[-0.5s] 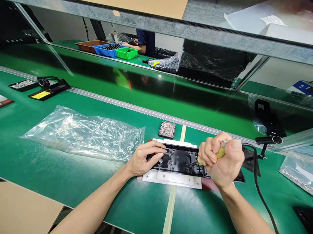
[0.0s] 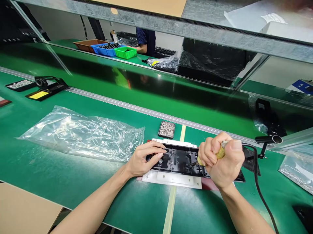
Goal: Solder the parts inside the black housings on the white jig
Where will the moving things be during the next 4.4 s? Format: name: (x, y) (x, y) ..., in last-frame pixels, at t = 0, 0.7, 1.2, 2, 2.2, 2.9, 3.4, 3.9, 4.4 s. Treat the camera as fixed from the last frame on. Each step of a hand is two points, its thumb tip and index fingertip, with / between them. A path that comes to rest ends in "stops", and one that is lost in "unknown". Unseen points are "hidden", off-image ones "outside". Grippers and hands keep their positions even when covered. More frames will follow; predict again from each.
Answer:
left hand: (161, 154)/(167, 152) (160, 154)/(166, 152) (160, 154)/(166, 152) (162, 157)/(168, 154) (162, 158)/(168, 155) (164, 160)/(168, 157) stops

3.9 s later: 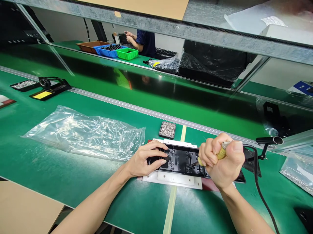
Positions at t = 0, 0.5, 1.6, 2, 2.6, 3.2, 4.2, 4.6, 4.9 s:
right hand: (236, 136)/(218, 154) (235, 137)/(218, 154) (228, 139)/(213, 155) (227, 140)/(212, 156) (228, 138)/(212, 156) (230, 138)/(214, 156) stops

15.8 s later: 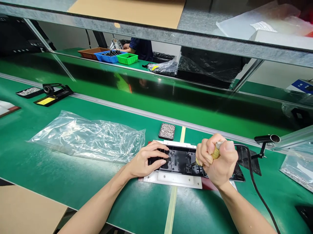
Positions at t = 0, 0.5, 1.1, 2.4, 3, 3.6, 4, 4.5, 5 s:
yellow-handled soldering iron: (214, 154) (215, 155) (226, 149) (211, 139) (209, 137) stops
right hand: (227, 137)/(212, 154) (228, 138)/(213, 154) (242, 129)/(225, 149) (222, 120)/(209, 136) (219, 118)/(206, 135) stops

